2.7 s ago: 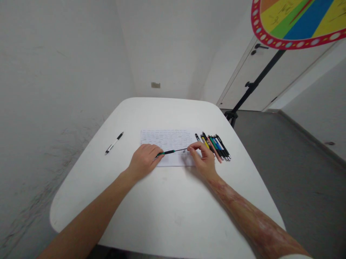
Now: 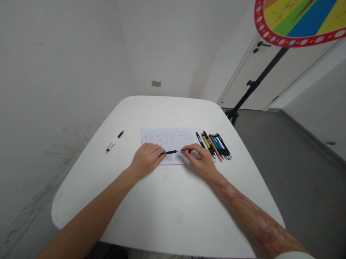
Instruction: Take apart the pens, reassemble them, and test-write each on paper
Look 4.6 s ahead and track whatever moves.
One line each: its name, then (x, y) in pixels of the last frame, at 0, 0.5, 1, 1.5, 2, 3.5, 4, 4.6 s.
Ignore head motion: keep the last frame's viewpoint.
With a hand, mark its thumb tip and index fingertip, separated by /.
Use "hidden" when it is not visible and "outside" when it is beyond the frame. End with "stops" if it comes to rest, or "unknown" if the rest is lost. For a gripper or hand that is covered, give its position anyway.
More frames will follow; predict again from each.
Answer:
right hand: (183, 152)/(182, 151) (182, 155)/(180, 153) (181, 155)/(180, 154) (180, 154)/(181, 156) (180, 155)/(180, 154) (180, 157)/(179, 156) (180, 158)/(178, 157) (181, 157)/(181, 160)

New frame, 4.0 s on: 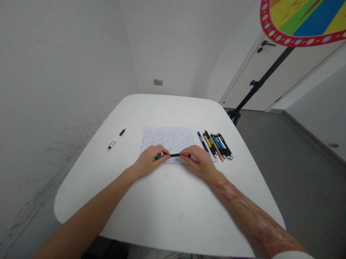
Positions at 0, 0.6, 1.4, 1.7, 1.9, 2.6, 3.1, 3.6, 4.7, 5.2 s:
green pen with black grip: (169, 155) (170, 155) (171, 157) (171, 156) (171, 157) (174, 153) (172, 154) (193, 139) (200, 137) (200, 136)
left hand: (169, 156)/(169, 157) (170, 156)/(169, 155) (171, 158)/(170, 157) (171, 158)/(170, 157) (171, 158)/(170, 156) (171, 156)/(170, 153) (169, 155)/(168, 152) (156, 161)/(158, 141) (151, 146)/(154, 139) (151, 146)/(154, 139)
right hand: (181, 157)/(180, 156) (183, 156)/(183, 158) (183, 156)/(189, 164) (183, 156)/(186, 163) (182, 157)/(184, 162) (187, 151)/(190, 160) (178, 156)/(174, 153) (194, 144)/(190, 140) (208, 124)/(201, 141) (207, 126)/(201, 142)

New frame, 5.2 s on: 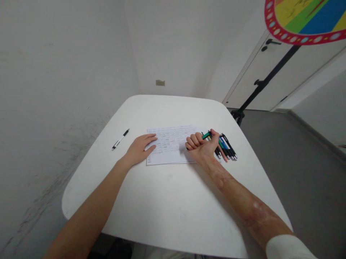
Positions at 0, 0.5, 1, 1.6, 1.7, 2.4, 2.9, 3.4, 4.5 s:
green pen with black grip: (204, 137) (203, 137) (183, 145) (168, 153) (169, 153) (169, 153) (169, 154) (170, 153) (171, 152)
right hand: (211, 126)/(205, 143) (214, 124)/(205, 143) (181, 135)/(172, 147) (161, 153)/(165, 155) (161, 153)/(165, 156) (161, 153)/(166, 156) (162, 153)/(166, 156) (162, 153)/(167, 156) (164, 152)/(168, 155)

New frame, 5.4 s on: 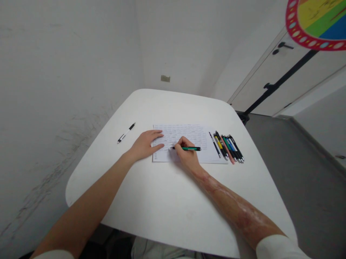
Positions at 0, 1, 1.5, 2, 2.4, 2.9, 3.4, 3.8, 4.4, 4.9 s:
green pen with black grip: (187, 148) (228, 140) (221, 136) (224, 142) stops
white pen with black grip: (126, 133) (126, 133) (126, 133) (128, 132) (130, 130) (183, 149) stops
left hand: (163, 145)/(164, 137) (162, 148)/(165, 139) (161, 148)/(165, 139) (146, 129)/(142, 123) (133, 129)/(131, 130) (184, 151)/(182, 149) (183, 150)/(181, 148) (183, 151)/(181, 151) (182, 150)/(179, 150) (185, 153)/(181, 147)
right hand: (176, 146)/(180, 149) (229, 144)/(214, 138) (219, 141)/(223, 148) (206, 149)/(212, 157) (200, 154)/(206, 163) (202, 152)/(203, 156) (203, 149)/(202, 156) (203, 150)/(202, 157) (202, 150)/(200, 156) (200, 150)/(199, 156)

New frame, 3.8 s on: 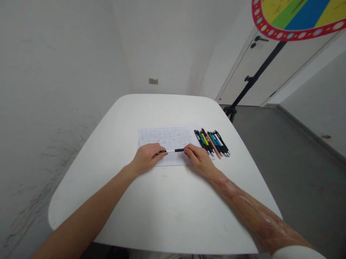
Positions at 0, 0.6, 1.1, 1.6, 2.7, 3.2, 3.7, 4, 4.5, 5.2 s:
white pen with black grip: (171, 151) (170, 151) (169, 151) (168, 153) (167, 154) (167, 154) (163, 150) (163, 150) (165, 152) (167, 155)
thin black ink refill: hidden hidden hidden hidden hidden hidden (175, 147) (175, 147) (177, 150) (178, 154)
small silver pen tip: hidden hidden hidden hidden (178, 154) (178, 153) (183, 149) (181, 148) hidden hidden
right hand: (185, 149)/(186, 156) (184, 150)/(184, 156) (183, 150)/(183, 156) (181, 153)/(180, 157) (178, 157)/(176, 156) (182, 155)/(177, 154) (183, 149)/(184, 148) (183, 149)/(180, 150) (183, 151)/(181, 151) (180, 155)/(178, 156)

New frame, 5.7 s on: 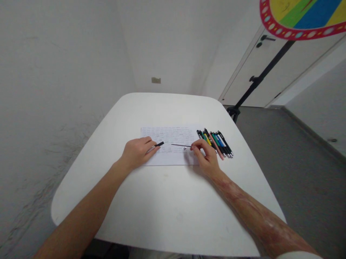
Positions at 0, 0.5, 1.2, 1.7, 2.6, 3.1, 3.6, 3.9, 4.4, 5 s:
white pen with black grip: (154, 147) (144, 151) (144, 153) (144, 153) (144, 153) (144, 153) (144, 153) (144, 153) (144, 153) (140, 156)
thin black ink refill: (182, 145) (180, 148) (175, 151) (176, 150) (161, 149) (149, 150) (149, 150) (149, 150) (146, 155) (141, 157)
small metal pen spring: hidden hidden hidden (184, 149) (176, 151) (176, 152) (176, 152) (176, 152) (176, 151) hidden
left hand: (158, 147)/(155, 147) (148, 142)/(143, 148) (165, 154)/(163, 154) (164, 153)/(166, 153) (160, 159)/(157, 161) (146, 139)/(142, 143) (139, 138)/(139, 140) (143, 139)/(142, 139) (147, 146)/(145, 147) (144, 147)/(143, 147)
right hand: (194, 147)/(192, 151) (192, 148)/(191, 152) (188, 151)/(187, 154) (188, 150)/(185, 151) (179, 153)/(180, 156) (191, 147)/(192, 152) (193, 146)/(192, 146) (189, 149)/(188, 147) (181, 153)/(179, 153) (177, 153)/(178, 153)

